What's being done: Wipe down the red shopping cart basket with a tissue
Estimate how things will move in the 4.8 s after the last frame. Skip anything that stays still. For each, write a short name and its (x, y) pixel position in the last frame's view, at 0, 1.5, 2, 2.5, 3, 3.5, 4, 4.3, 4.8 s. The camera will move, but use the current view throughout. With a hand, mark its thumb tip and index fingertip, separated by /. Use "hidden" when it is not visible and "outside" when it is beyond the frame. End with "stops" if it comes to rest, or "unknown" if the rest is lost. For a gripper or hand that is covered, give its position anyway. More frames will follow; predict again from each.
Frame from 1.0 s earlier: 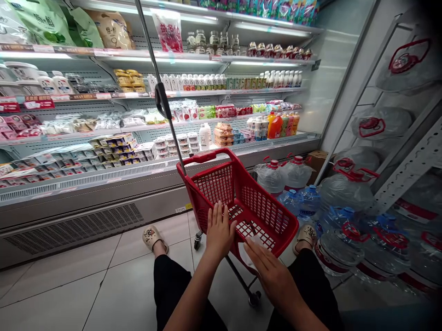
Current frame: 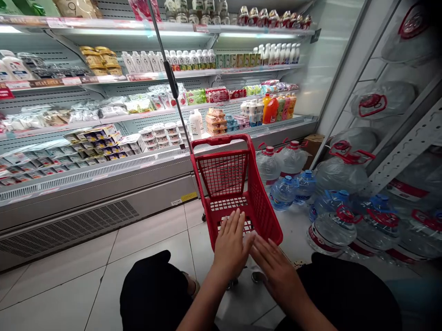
red shopping cart: (233, 193) (219, 190) (224, 188) (223, 193) (225, 193) (226, 190) stops
white tissue: (251, 239) (219, 224) (227, 212) (257, 181) (266, 176) (239, 194) (230, 202) (263, 175) (258, 180)
left hand: (249, 234)/(243, 211) (227, 225)/(215, 202) (221, 216)/(211, 196) (217, 214)/(212, 194) (219, 215)/(214, 196) (225, 215)/(219, 196) (230, 215)/(223, 196) (230, 215)/(223, 196) (224, 212)/(221, 196)
right hand: (262, 265)/(248, 246) (225, 232)/(212, 231) (235, 218)/(223, 207) (272, 186)/(258, 178) (284, 183)/(268, 174) (256, 198)/(240, 191) (244, 208)/(229, 199) (280, 185)/(265, 174) (276, 187)/(259, 177)

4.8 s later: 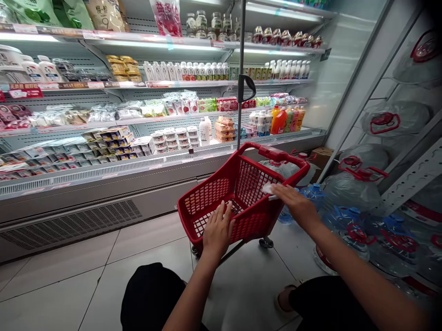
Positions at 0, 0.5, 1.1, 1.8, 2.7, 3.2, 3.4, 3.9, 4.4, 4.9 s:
red shopping cart: (239, 198) (238, 198) (238, 197) (233, 195) (227, 201) (221, 201) (221, 200) (224, 198) (224, 204) (224, 205)
white tissue: (269, 190) (237, 210) (251, 202) (269, 188) (289, 185) (268, 196) (291, 186) (266, 187) (283, 190) (272, 187)
left hand: (234, 220)/(231, 203) (232, 218)/(229, 201) (232, 223)/(235, 209) (251, 216)/(251, 198) (249, 212)/(252, 198) (268, 213)/(264, 191) (251, 212)/(252, 195) (250, 214)/(251, 197) (258, 217)/(264, 196) (266, 208)/(270, 191)
right hand: (288, 199)/(271, 187) (255, 220)/(239, 209) (270, 209)/(253, 200) (286, 197)/(268, 185) (302, 192)/(290, 183) (281, 202)/(267, 195) (300, 194)/(289, 183) (278, 202)/(265, 188) (266, 201)/(283, 191) (260, 201)/(273, 189)

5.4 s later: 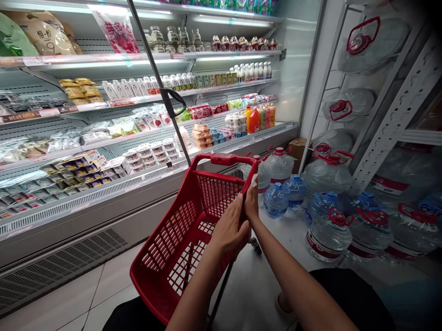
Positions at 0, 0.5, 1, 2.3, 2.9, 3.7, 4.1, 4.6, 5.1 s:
red shopping cart: (199, 228) (199, 227) (197, 225) (195, 228) (193, 229) (193, 226) (195, 222) (198, 218) (202, 215)
white tissue: (254, 181) (257, 183) (260, 178) (242, 183) (234, 198) (237, 190) (221, 212) (212, 229) (209, 235)
left hand: (246, 222)/(243, 195) (240, 230)/(242, 201) (232, 234)/(239, 204) (234, 236)/(240, 206) (234, 232)/(241, 204) (206, 246)/(209, 228) (205, 248)/(208, 232) (202, 251)/(202, 235) (203, 251)/(199, 233)
right hand: (251, 189)/(258, 176) (253, 190)/(258, 178) (262, 183)/(262, 178) (245, 186)/(240, 183) (237, 199)/(235, 199) (239, 193)/(241, 194) (224, 215)/(226, 217) (217, 232)/(215, 229) (216, 238)/(211, 234)

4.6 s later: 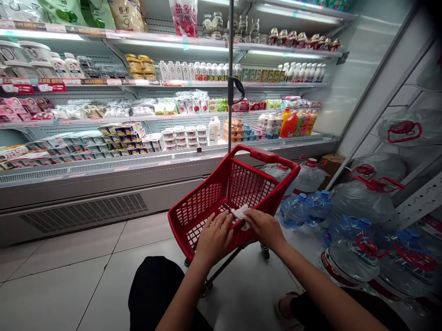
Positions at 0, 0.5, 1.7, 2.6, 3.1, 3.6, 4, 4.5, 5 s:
red shopping cart: (231, 200) (235, 199) (235, 197) (234, 196) (234, 195) (234, 196) (235, 196) (238, 196) (241, 197)
white tissue: (241, 214) (237, 218) (263, 203) (252, 202) (249, 203) (254, 198) (243, 232) (254, 235) (268, 230)
left hand: (231, 230)/(233, 217) (232, 230)/(229, 215) (236, 227)/(237, 218) (236, 227)/(239, 219) (226, 240)/(223, 217) (230, 250)/(229, 219) (241, 250)/(235, 218) (243, 240)/(241, 218) (236, 234)/(234, 218)
right hand: (247, 218)/(244, 215) (244, 223)/(239, 219) (265, 204)/(271, 196) (260, 212)/(248, 205) (258, 211)/(246, 205) (262, 203)/(251, 198) (253, 241)/(240, 235) (262, 249)/(250, 238) (277, 246)/(267, 233)

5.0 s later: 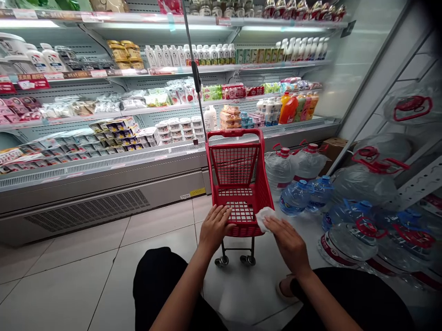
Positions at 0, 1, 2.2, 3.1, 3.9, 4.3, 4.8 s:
red shopping cart: (238, 187) (241, 186) (232, 193) (234, 188) (232, 184) (231, 187) (227, 186)
white tissue: (264, 218) (285, 205) (285, 210) hidden (227, 193) (281, 193) (273, 195)
left hand: (233, 224)/(231, 208) (252, 224)/(251, 213) (229, 210)/(234, 194) (220, 203)/(220, 179) (223, 203)/(224, 188) (227, 204)/(228, 192) (234, 208)/(236, 192)
right hand: (274, 233)/(263, 221) (294, 216)/(285, 204) (292, 223)/(284, 209) (216, 201)/(206, 194) (235, 200)/(223, 192) (289, 200)/(279, 191) (285, 204)/(274, 194)

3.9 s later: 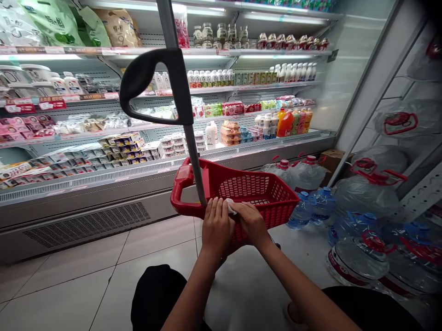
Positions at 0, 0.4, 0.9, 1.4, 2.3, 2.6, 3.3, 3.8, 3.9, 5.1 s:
red shopping cart: (235, 197) (234, 200) (231, 199) (228, 200) (239, 200) (241, 199) stops
white tissue: (231, 206) (284, 206) (276, 208) (249, 210) (267, 219) (279, 229) (272, 235) (262, 238) (272, 234) (266, 235)
left hand: (227, 216)/(227, 201) (230, 218)/(231, 205) (237, 221)/(239, 205) (241, 225)/(244, 206) (237, 225)/(246, 206) (242, 229)/(248, 206) (251, 227)/(252, 213) (248, 226)/(243, 208) (246, 226)/(242, 208) (253, 242)/(255, 224)
right hand: (239, 213)/(226, 205) (292, 213)/(282, 203) (288, 218)/(276, 207) (260, 217)/(247, 208) (283, 229)/(267, 218) (294, 243)/(279, 227) (292, 248)/(275, 235) (278, 253)/(259, 239) (290, 246)/(273, 232) (282, 245)/(264, 235)

